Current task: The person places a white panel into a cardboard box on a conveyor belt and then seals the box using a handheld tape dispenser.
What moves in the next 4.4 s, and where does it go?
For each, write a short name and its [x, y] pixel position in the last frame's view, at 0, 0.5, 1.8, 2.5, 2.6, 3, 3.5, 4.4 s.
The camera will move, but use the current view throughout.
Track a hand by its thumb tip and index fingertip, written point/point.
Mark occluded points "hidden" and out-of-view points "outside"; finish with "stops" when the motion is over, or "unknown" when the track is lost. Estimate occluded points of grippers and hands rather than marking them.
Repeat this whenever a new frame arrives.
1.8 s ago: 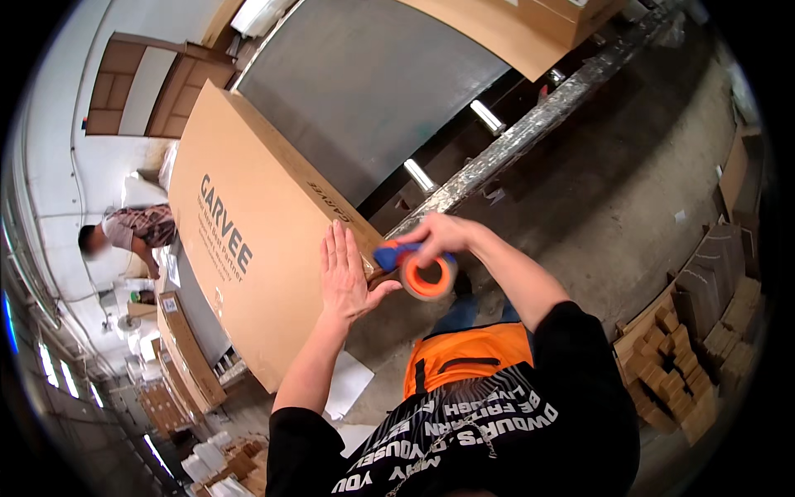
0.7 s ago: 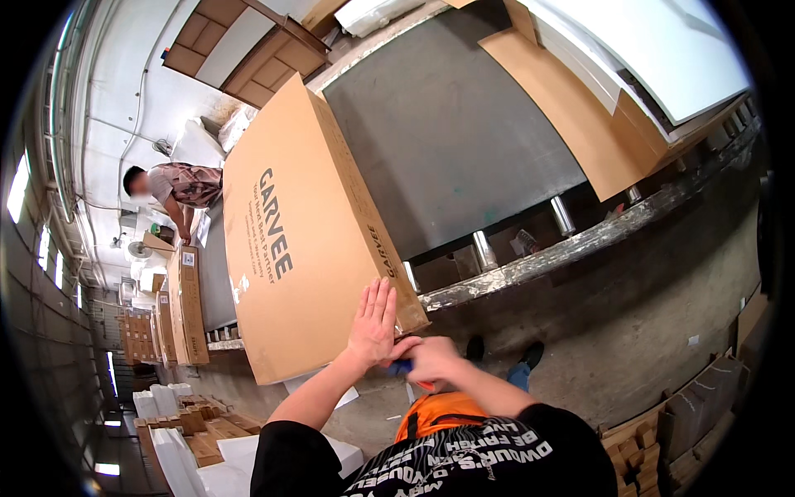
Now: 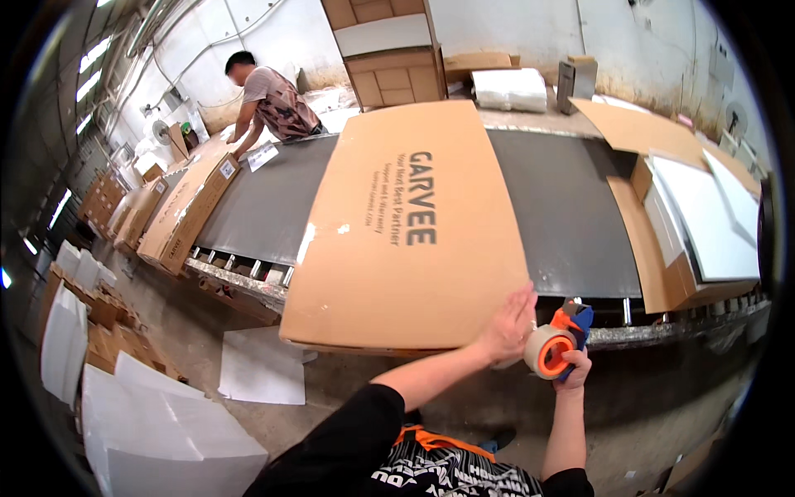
blue and orange tape dispenser: [559, 342] [520, 323] [291, 251] [446, 142] stops
closed GARVEE cardboard box: [410, 230] [391, 234] [336, 196] [370, 185] [376, 184] [363, 199] [329, 196] [335, 205]
left hand: [531, 333]/[529, 294] [348, 319]/[341, 311] [258, 272]/[251, 262] [300, 273]/[289, 260] [306, 269]/[296, 257] [292, 264]/[286, 254] [275, 196]/[268, 190] [323, 248]/[306, 226]
right hand: [568, 356]/[563, 327] [544, 327]/[539, 312] [313, 261]/[322, 246] [513, 170]/[537, 178] [531, 179]/[541, 189] [541, 195]/[544, 201] [367, 313]/[381, 314] [430, 184]/[446, 176]

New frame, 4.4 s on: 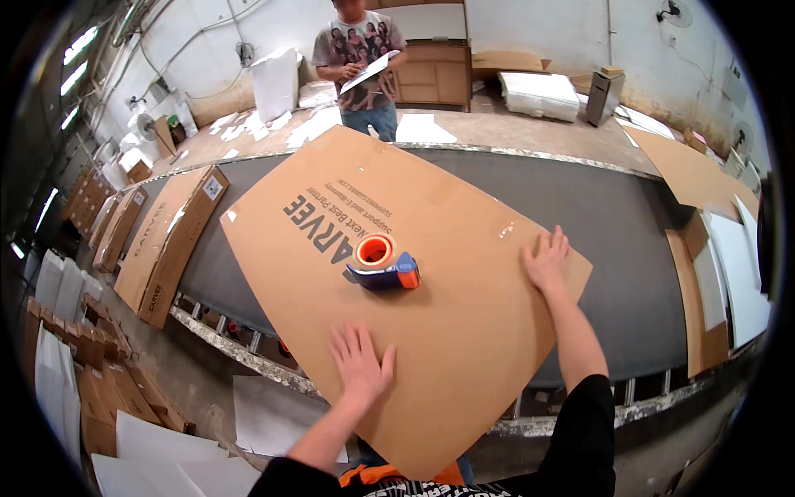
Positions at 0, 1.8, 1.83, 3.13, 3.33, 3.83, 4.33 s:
blue and orange tape dispenser: [381, 263] [381, 263] [381, 263] [381, 263] [303, 272] [432, 325] [448, 323]
closed GARVEE cardboard box: [397, 280] [324, 326] [329, 323] [320, 287] [316, 278] [320, 272] [311, 282]
left hand: [390, 347]/[359, 318] [261, 410]/[266, 396] [265, 407]/[270, 391] [346, 395]/[358, 359] [351, 395]/[362, 367] [350, 403]/[367, 374] [351, 398]/[365, 362]
right hand: [525, 250]/[542, 237] [415, 468]/[441, 460] [424, 460]/[447, 451] [411, 385]/[426, 376] [279, 309]/[284, 293] [394, 321]/[414, 315] [406, 342]/[428, 317]

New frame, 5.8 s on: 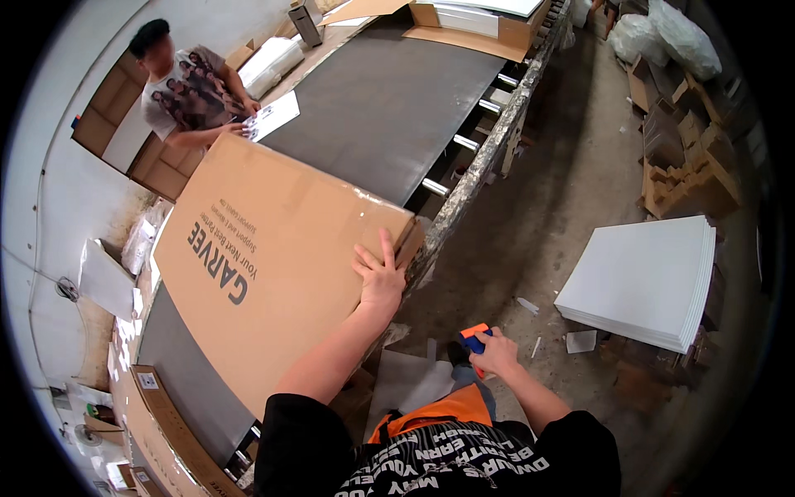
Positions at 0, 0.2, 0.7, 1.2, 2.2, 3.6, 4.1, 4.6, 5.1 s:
blue and orange tape dispenser: [476, 344] [462, 345] [260, 347] [356, 395] [433, 204] [313, 451] [272, 413] [308, 430] [284, 444]
closed GARVEE cardboard box: [280, 261] [267, 281] [239, 297] [243, 304] [257, 274] [239, 326] [235, 342] [236, 365] [244, 354]
left hand: [392, 277]/[400, 260] [344, 370]/[351, 335] [312, 413]/[281, 394] [310, 415]/[282, 397] [389, 279]/[351, 246] [304, 418]/[309, 409] [281, 431]/[298, 431] [281, 446]/[284, 418] [275, 433]/[283, 424]
right hand: [474, 357]/[476, 336] [456, 361]/[463, 338] [246, 383]/[236, 361] [332, 429]/[333, 416] [429, 195]/[415, 189] [296, 466]/[302, 444] [260, 440]/[269, 424] [298, 450]/[305, 431] [279, 458]/[283, 438]

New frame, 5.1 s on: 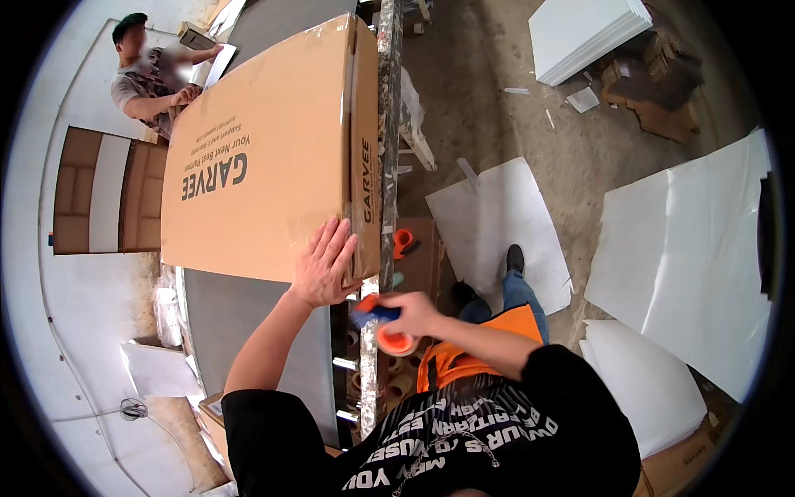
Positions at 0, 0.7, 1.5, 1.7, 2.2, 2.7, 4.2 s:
blue and orange tape dispenser: [385, 326] [335, 332] [479, 130] [466, 102] [370, 73] [398, 98] [488, 97]
closed GARVEE cardboard box: [273, 162] [265, 162] [271, 134] [279, 74] [268, 28] [266, 25] [271, 57]
left hand: [360, 281]/[357, 231] [362, 299]/[379, 279] [373, 85]/[364, 56] [372, 98]/[339, 63] [375, 86]/[309, 88] [374, 99]/[310, 93] [371, 132]/[318, 116]
right hand: [384, 325]/[375, 297] [350, 343]/[339, 328] [486, 130]/[482, 112] [468, 98]/[459, 88] [373, 63]/[351, 76] [411, 95]/[397, 104] [500, 99]/[482, 100]

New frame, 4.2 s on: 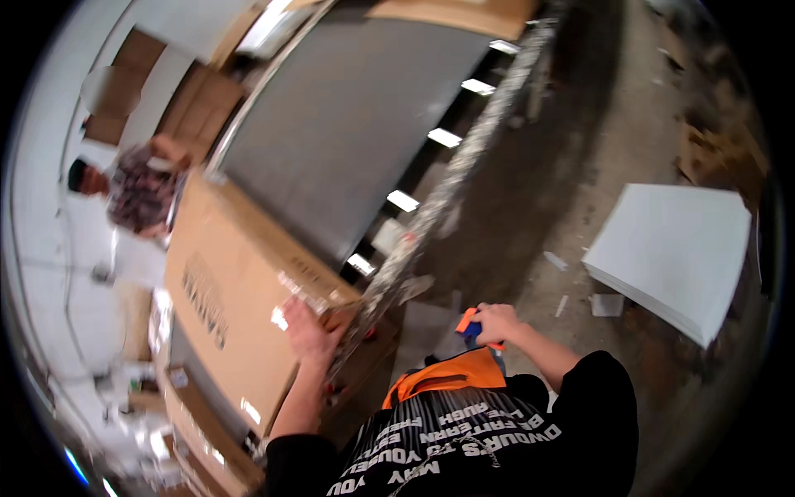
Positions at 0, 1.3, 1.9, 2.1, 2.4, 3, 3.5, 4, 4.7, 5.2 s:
blue and orange tape dispenser: [477, 328] [648, 173] [663, 76] [664, 71] [682, 75] [669, 39] [666, 26] [680, 39] outside outside
closed GARVEE cardboard box: [248, 292] [252, 148] stops
left hand: [343, 323]/[301, 297] [634, 173]/[649, 163] outside outside outside outside outside outside outside [676, 78]/[677, 80]
right hand: [481, 343]/[473, 323] [652, 175]/[650, 163] [669, 82]/[666, 75] [669, 73]/[667, 70] [685, 77]/[684, 75] [674, 41]/[673, 42] [669, 26]/[668, 26] [677, 31]/[676, 35] outside outside

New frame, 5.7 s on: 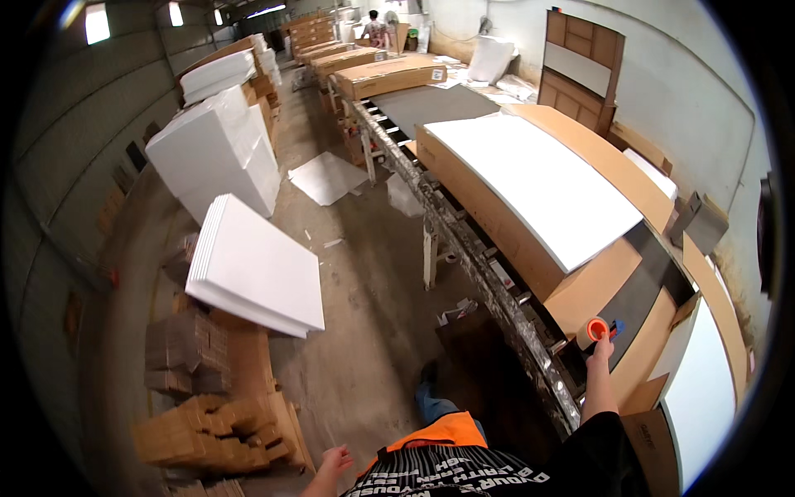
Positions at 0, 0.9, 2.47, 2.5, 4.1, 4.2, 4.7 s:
blue and orange tape dispenser: [599, 332] [584, 266] stops
white foam panel: [534, 180] [530, 181] [514, 190] [514, 190] [508, 187] stops
open cardboard box with lid flap: [528, 224] [528, 224] [528, 224] [528, 224] [528, 224] [513, 206] [524, 188]
left hand: [342, 446]/[342, 449] [403, 145]/[389, 140] [411, 139]/[410, 140] [411, 140]/[409, 140] [481, 208]/[490, 197] [479, 208]/[489, 197] unknown
right hand: [600, 331]/[601, 330] [564, 257]/[579, 257] [526, 252]/[560, 258] [525, 252]/[559, 258] [660, 238]/[657, 249] [657, 229]/[656, 238] [640, 214]/[645, 223]

